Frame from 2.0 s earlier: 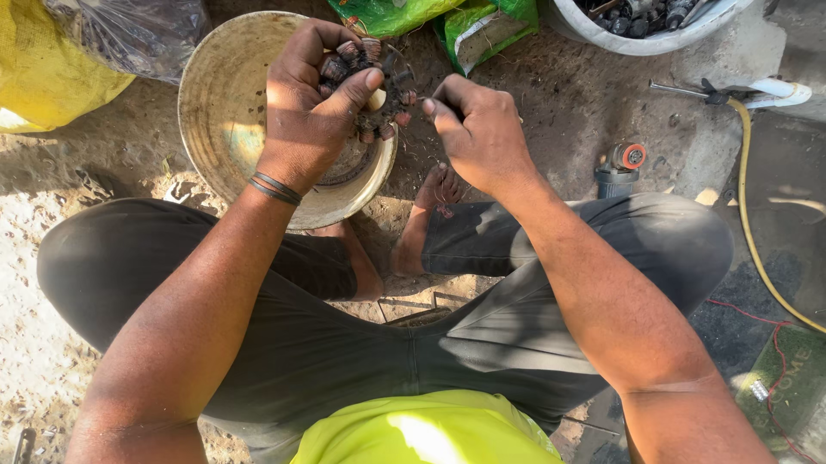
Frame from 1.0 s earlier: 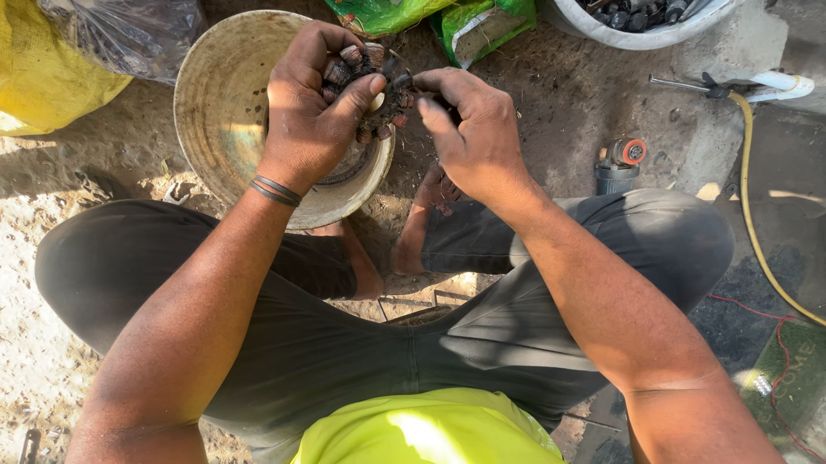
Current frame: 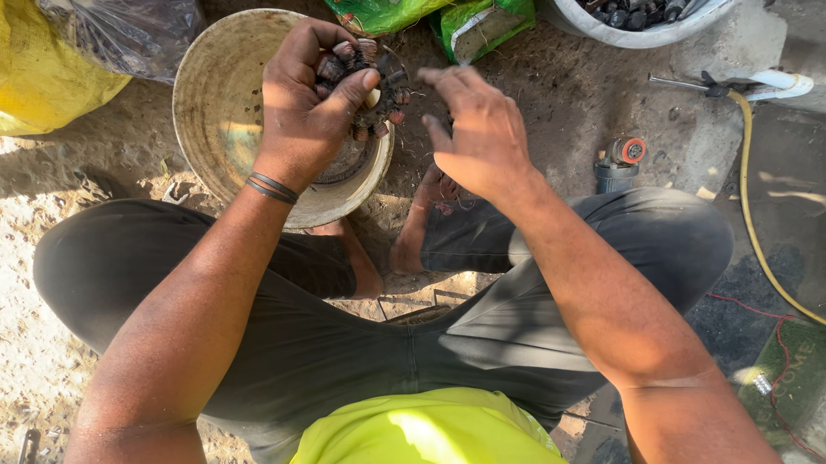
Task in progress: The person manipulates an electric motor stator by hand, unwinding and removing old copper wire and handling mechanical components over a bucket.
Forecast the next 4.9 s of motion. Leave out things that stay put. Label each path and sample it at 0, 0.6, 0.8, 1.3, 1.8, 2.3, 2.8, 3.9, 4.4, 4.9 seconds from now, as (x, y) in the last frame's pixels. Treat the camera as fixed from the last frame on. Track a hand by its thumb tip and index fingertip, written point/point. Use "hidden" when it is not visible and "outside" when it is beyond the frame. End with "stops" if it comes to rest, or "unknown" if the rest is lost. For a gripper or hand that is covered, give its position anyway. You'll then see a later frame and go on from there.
motor stator with copper windings: (366, 90) (368, 91) (368, 93) (361, 85) (353, 74) (362, 83) stops
loose copper wire bundle: hidden hidden hidden hidden (417, 88) (455, 207) (530, 119) (531, 87) (546, 96) (562, 88)
left hand: (371, 73)/(351, 54) (372, 72)/(353, 54) (374, 74)/(355, 57) (366, 65)/(345, 48) (350, 54)/(331, 39) (369, 58)/(347, 47) (364, 63)/(342, 45) (371, 73)/(351, 54) (374, 65)/(352, 50) (366, 71)/(346, 48)
right hand: (429, 121)/(425, 73) (427, 107)/(433, 73) (413, 111)/(416, 78) (411, 115)/(414, 97) (425, 100)/(446, 117) (440, 98)/(446, 75) (416, 98)/(417, 97) (423, 108)/(419, 62) (431, 79)/(436, 87) (455, 82)/(460, 87)

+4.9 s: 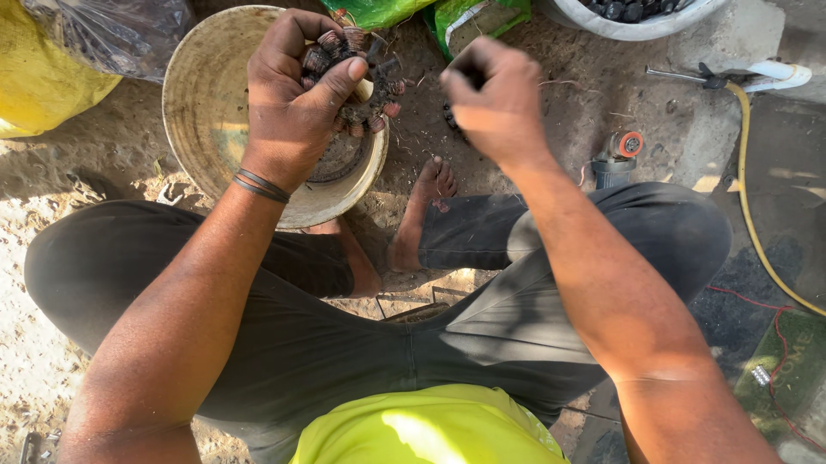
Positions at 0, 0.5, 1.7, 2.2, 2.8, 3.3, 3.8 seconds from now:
loose copper wire bundle: (558, 84) (535, 91) (607, 83) (610, 80) (496, 118) (495, 105) (512, 112)
right hand: (450, 79)/(455, 84) (405, 109)/(399, 89) (411, 119)/(398, 90) (416, 92)/(419, 101) (379, 147)/(392, 177) (379, 136)/(381, 120) (396, 127)/(399, 110)

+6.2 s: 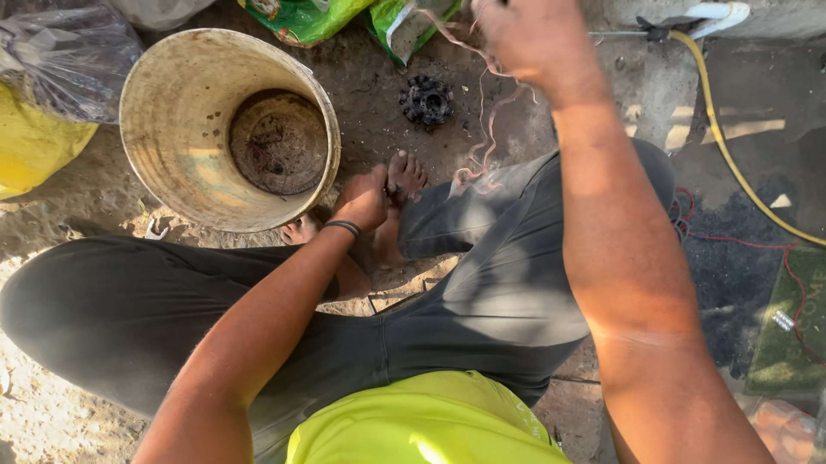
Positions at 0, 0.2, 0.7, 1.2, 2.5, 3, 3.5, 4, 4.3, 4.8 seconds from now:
motor stator with copper windings: (386, 193) (380, 194) (358, 195) stops
loose copper wire bundle: hidden (451, 110) (415, 130) (383, 70) (279, 77) (342, 76) (303, 79) (290, 78) (214, 52) (338, 65)
left hand: (380, 200)/(381, 184) (386, 201)/(381, 202) (464, 157)/(437, 1) (398, 102)/(373, 101) outside/(241, 6) (323, 112)/(307, 20) (324, 86)/(309, 78) (324, 61)/(316, 9) (233, 23)/(240, 5) (305, 80)/(303, 34)

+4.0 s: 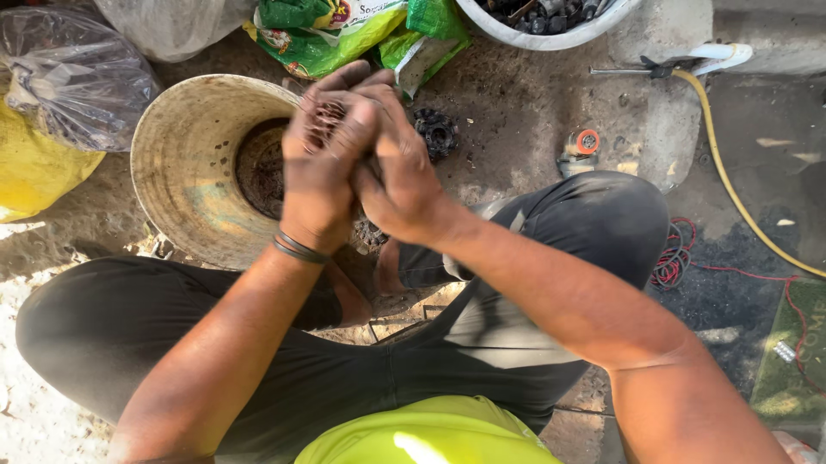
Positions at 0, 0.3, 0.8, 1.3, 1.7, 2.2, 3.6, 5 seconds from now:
loose copper wire bundle: (328, 124) (257, 99) (368, 108) (399, 113) (385, 132) (365, 124) (359, 126) hidden
left hand: (361, 110)/(353, 60) (278, 74)/(283, 56) (335, 120)/(338, 80) (399, 161)/(385, 94) (406, 172)/(415, 111) (401, 151)/(380, 86) (378, 128)/(355, 96) unknown
right hand: (341, 139)/(336, 89) (332, 181)/(332, 77) (368, 133)/(361, 120) (393, 113)/(393, 101) (397, 101)/(394, 103) (389, 88)/(392, 91) (379, 170)/(357, 134) (358, 147)/(348, 151)

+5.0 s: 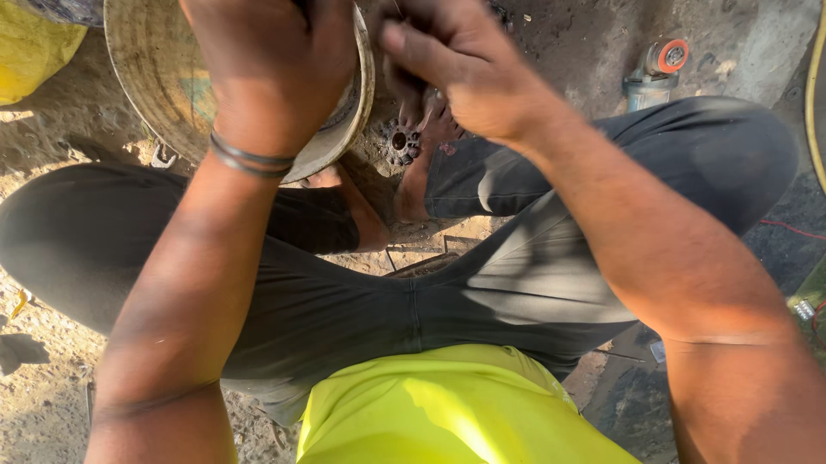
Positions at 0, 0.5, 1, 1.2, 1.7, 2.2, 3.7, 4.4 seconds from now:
motor stator with copper windings: (400, 140) (400, 140) (422, 101) (429, 88) (461, 55) (431, 103) (440, 56) (415, 17)
loose copper wire bundle: hidden hidden hidden (391, 103) (403, 49) hidden outside outside
right hand: (394, 39)/(378, 47) (396, 90)/(390, 83) (420, 133)/(409, 132) (454, 70)/(440, 72) (455, 53)/(457, 64) (439, 76)/(445, 95) outside outside

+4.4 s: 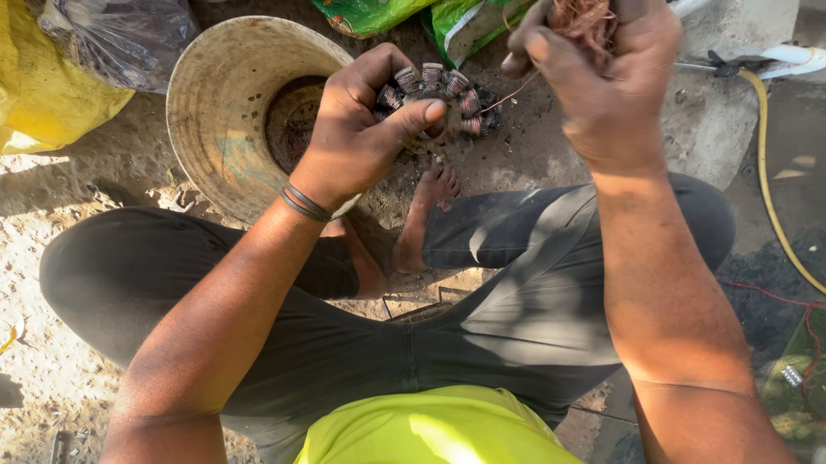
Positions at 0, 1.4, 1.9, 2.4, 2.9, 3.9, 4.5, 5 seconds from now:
motor stator with copper windings: (432, 103) (361, 59) (368, 72) (368, 75) (357, 58) (377, 75) stops
loose copper wire bundle: (583, 23) (462, 121) (474, 138) (490, 107) hidden hidden (448, 152) (437, 136)
left hand: (441, 110)/(420, 100) (374, 44)/(352, 52) (364, 49)/(352, 63) (388, 63)/(357, 61) (371, 50)/(344, 55) (390, 69)/(359, 62) (382, 66)/(363, 69) (391, 68)/(372, 71)
right hand: (535, 34)/(541, 11) (480, 112)/(466, 105) (455, 108)/(441, 91) (450, 104)/(442, 85) (459, 105)/(440, 103) (461, 96)/(466, 103) (438, 98)/(429, 93) (452, 114)/(434, 106)

